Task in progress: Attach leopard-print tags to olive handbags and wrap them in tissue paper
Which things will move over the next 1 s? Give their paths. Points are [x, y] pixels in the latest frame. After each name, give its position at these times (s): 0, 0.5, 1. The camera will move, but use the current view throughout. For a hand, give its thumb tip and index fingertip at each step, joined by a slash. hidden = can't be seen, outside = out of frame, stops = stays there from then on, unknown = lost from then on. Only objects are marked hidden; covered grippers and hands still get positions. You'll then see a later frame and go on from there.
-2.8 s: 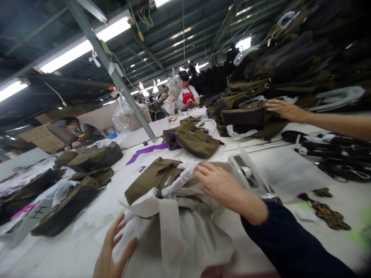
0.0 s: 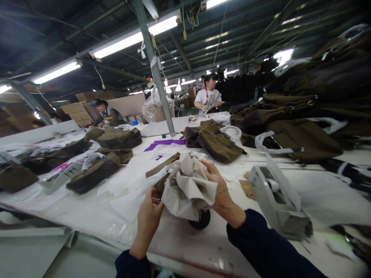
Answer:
olive handbag with wrapped handles: [164, 174] [189, 193] hidden
crumpled grey stuffing paper: [187, 188] [185, 145] [181, 186]
left hand: [164, 198]/[159, 193] [174, 167]/[174, 178] unknown
right hand: [197, 181]/[192, 173] [197, 141]/[193, 135] [192, 175]/[185, 177]

